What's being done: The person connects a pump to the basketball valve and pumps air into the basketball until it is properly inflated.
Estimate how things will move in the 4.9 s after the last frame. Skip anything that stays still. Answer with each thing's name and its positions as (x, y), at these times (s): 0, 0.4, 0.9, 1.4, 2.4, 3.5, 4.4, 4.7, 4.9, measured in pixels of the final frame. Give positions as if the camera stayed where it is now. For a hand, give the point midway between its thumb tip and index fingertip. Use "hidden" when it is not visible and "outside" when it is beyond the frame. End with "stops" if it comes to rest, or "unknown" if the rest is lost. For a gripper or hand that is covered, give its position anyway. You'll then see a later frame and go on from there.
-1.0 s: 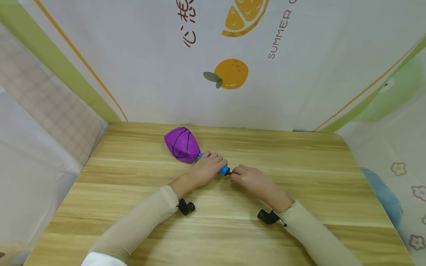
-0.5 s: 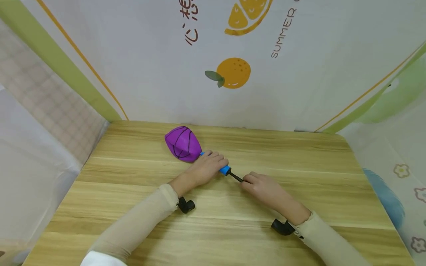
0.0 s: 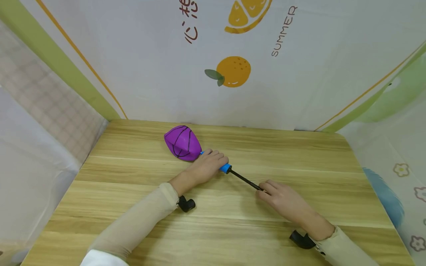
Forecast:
right hand: (257, 195) (248, 187) (233, 179) (239, 184) (244, 184) (237, 182) (242, 182) (235, 179) (232, 178)

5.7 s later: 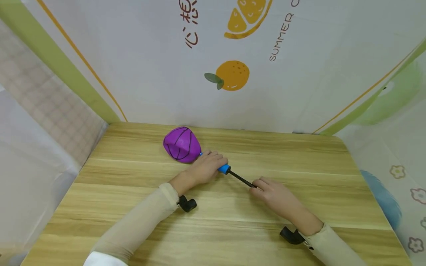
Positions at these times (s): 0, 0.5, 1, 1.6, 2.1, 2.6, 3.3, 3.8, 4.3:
right hand: (250, 192) (252, 192) (235, 182) (232, 182) (251, 196) (246, 188) (230, 182) (242, 190) (250, 196)

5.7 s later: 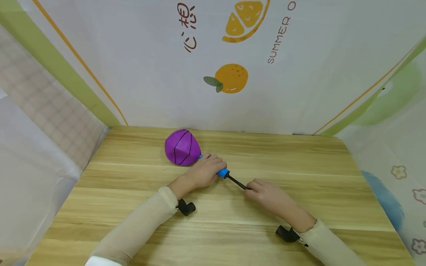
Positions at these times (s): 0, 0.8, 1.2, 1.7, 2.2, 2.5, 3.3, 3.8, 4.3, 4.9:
right hand: (244, 193) (238, 187) (228, 182) (238, 188) (254, 197) (245, 191) (228, 182) (244, 194) (247, 196) (228, 183)

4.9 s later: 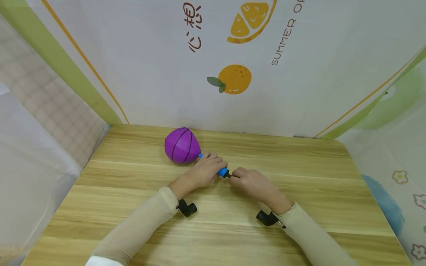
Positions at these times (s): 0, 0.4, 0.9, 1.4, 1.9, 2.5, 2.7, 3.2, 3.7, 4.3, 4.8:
right hand: (229, 184) (229, 182) (246, 197) (249, 198) (230, 185) (231, 185) (237, 191) (252, 199) (236, 188) (229, 181) (239, 192)

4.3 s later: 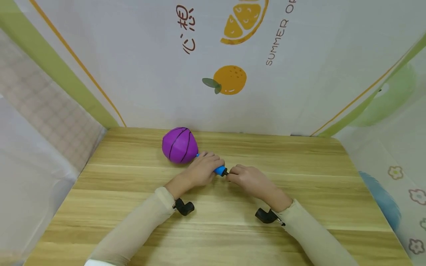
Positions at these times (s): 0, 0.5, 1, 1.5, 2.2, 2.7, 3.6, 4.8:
right hand: (226, 182) (237, 192) (248, 196) (232, 185) (227, 182) (247, 195) (227, 181) (248, 197)

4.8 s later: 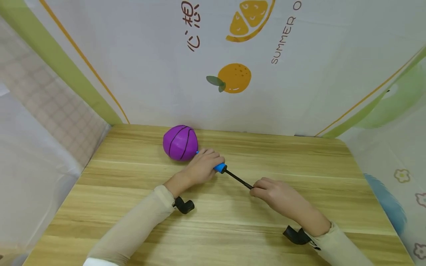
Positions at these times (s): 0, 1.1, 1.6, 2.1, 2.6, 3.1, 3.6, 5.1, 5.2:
right hand: (251, 196) (227, 179) (236, 187) (246, 194) (242, 189) (228, 179) (226, 179) (230, 182) (227, 180)

